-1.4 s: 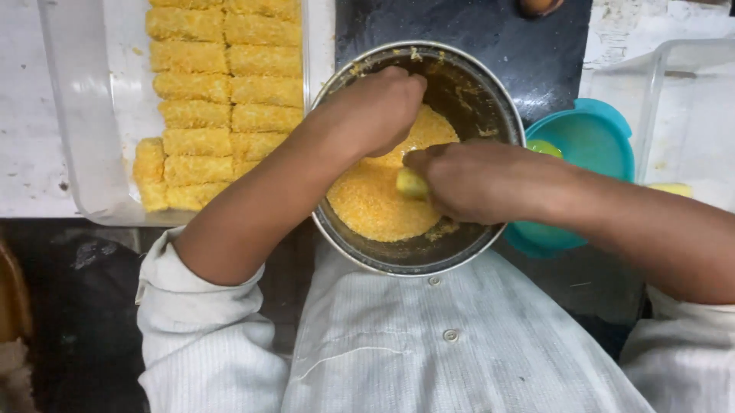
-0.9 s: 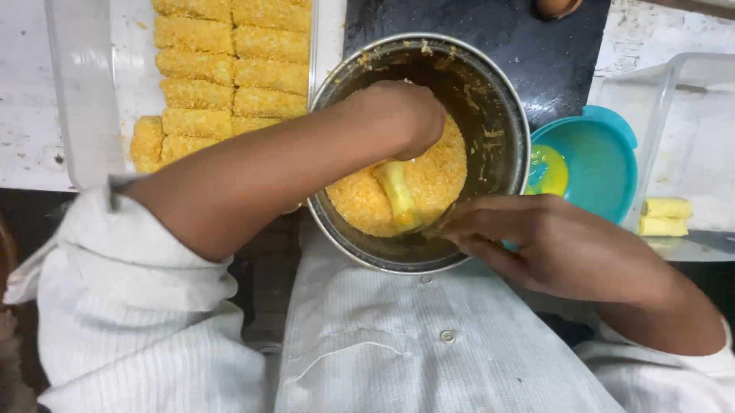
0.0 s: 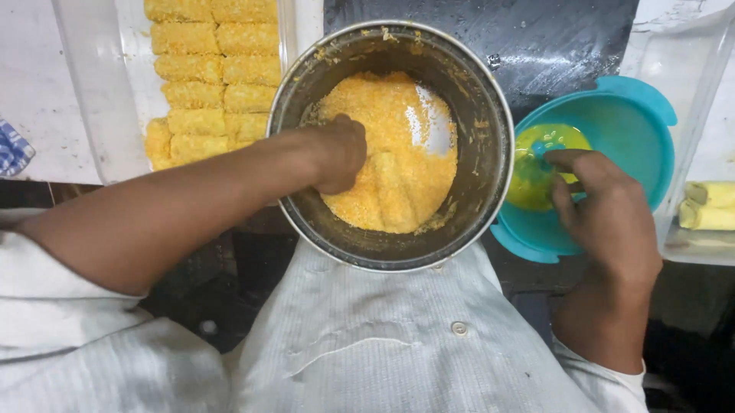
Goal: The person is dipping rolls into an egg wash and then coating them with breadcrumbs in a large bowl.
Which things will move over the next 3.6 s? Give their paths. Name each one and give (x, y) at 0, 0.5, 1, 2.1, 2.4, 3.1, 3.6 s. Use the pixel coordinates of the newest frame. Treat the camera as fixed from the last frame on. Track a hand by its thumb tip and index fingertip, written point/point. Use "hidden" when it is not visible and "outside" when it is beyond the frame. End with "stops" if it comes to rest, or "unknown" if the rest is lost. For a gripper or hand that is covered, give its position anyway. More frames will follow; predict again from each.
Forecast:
yellow filled roll: (392, 190) (404, 197) hidden (380, 162) (398, 146) (363, 128) (131, 101)
yellow filled roll: (712, 194) (712, 194) (712, 194) outside outside (566, 137) hidden
left hand: (341, 173)/(363, 150) (398, 214)/(437, 172) (454, 202)/(427, 198) (395, 177)/(393, 150) (411, 190)/(400, 137) (339, 166)/(317, 143) (110, 103)/(97, 116)
right hand: (563, 181)/(554, 157) (592, 176)/(583, 165) outside (723, 185)/outside outside (555, 162)/(572, 131) (527, 180)/(540, 154)

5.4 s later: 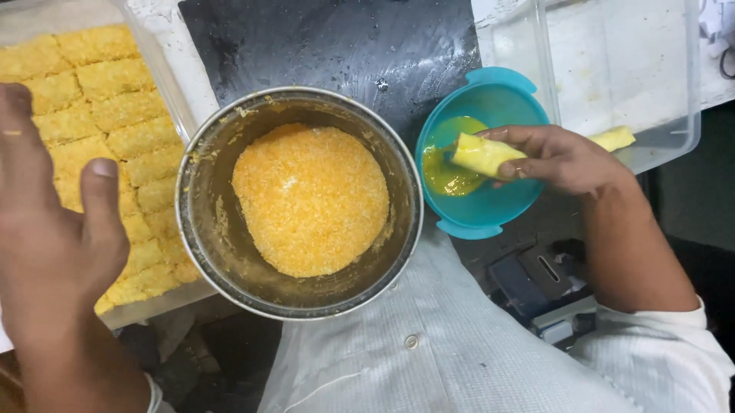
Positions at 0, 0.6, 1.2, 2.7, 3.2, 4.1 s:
yellow filled roll: (488, 156) (450, 160) (462, 129) (510, 145) (501, 156) hidden
right hand: (497, 169)/(472, 145) (456, 179)/(467, 153) (464, 161)/(470, 125) (537, 133)/(524, 126) (529, 139)/(519, 133) (516, 208)/(507, 198)

